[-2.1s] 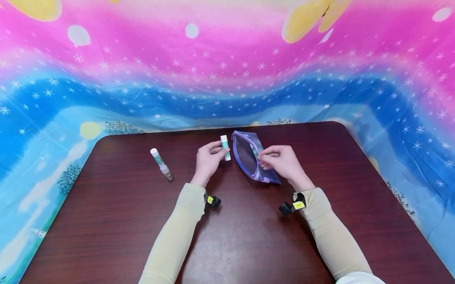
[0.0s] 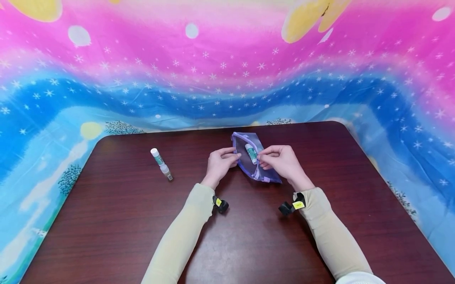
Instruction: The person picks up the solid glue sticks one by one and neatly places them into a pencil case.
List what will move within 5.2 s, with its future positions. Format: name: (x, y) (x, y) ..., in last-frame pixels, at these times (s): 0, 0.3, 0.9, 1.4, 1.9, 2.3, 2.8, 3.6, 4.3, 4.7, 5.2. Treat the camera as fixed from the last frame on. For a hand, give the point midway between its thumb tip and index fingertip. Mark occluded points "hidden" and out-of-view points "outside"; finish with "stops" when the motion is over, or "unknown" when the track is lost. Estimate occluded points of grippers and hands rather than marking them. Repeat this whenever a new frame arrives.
left hand: (240, 151) (239, 150) (231, 147) (224, 144) (216, 141) (209, 138) (201, 135) (180, 135) (166, 141) (167, 148) (168, 157)

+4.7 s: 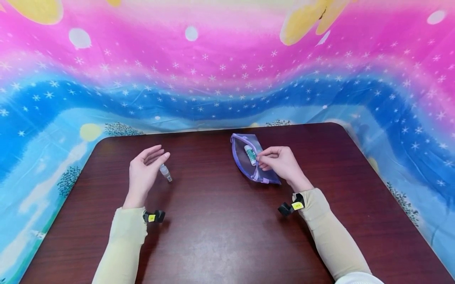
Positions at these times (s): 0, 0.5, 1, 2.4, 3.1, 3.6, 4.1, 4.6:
brown glue stick with translucent cap: (166, 174) (166, 174) (166, 174) (166, 173) (168, 171) (170, 168) (175, 163) (180, 162)
left hand: (166, 149) (167, 158) (172, 165) (171, 175) (173, 172) (175, 169) (180, 166) (184, 164)

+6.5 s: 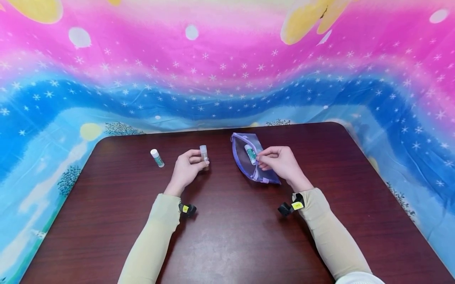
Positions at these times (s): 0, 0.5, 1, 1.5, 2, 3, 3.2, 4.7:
brown glue stick with translucent cap: (205, 155) (211, 155) (215, 154) (218, 154) (223, 153) (230, 153) (231, 153) (245, 155)
left hand: (208, 157) (214, 156) (218, 155) (222, 155) (227, 154) (234, 154) stops

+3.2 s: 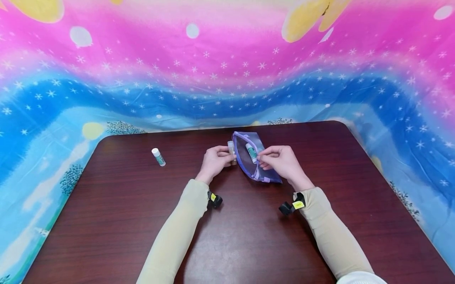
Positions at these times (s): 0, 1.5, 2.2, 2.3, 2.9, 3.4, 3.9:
brown glue stick with translucent cap: (232, 152) (246, 154) stops
left hand: (236, 153) (236, 150) (220, 147) (219, 146) (210, 142) (196, 138) (183, 134)

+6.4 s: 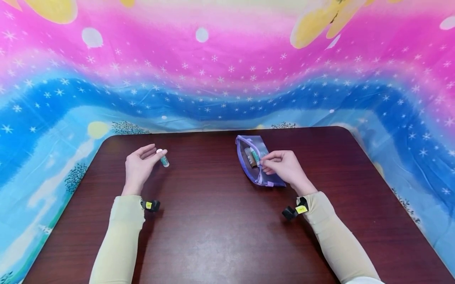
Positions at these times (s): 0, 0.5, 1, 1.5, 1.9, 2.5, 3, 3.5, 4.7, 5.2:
white and green glue stick: (164, 159) (163, 158) (163, 158) (164, 159) (165, 160) (166, 160) (166, 160) (166, 160) (176, 159) (181, 158)
left hand: (161, 147) (164, 153) (165, 157) (165, 159) (167, 161) (168, 163) (168, 163) (169, 162) (178, 161) (183, 160)

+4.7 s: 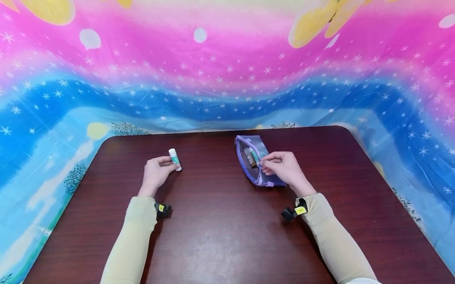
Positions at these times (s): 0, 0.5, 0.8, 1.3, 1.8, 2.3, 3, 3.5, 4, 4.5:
white and green glue stick: (175, 159) (180, 159) (184, 159) (190, 157) (196, 156) (205, 157) (214, 160) (222, 159) (228, 160) (234, 159)
left hand: (177, 161) (182, 161) (186, 160) (192, 159) (199, 158) (208, 159) (218, 161) (226, 162) (232, 162) (237, 161)

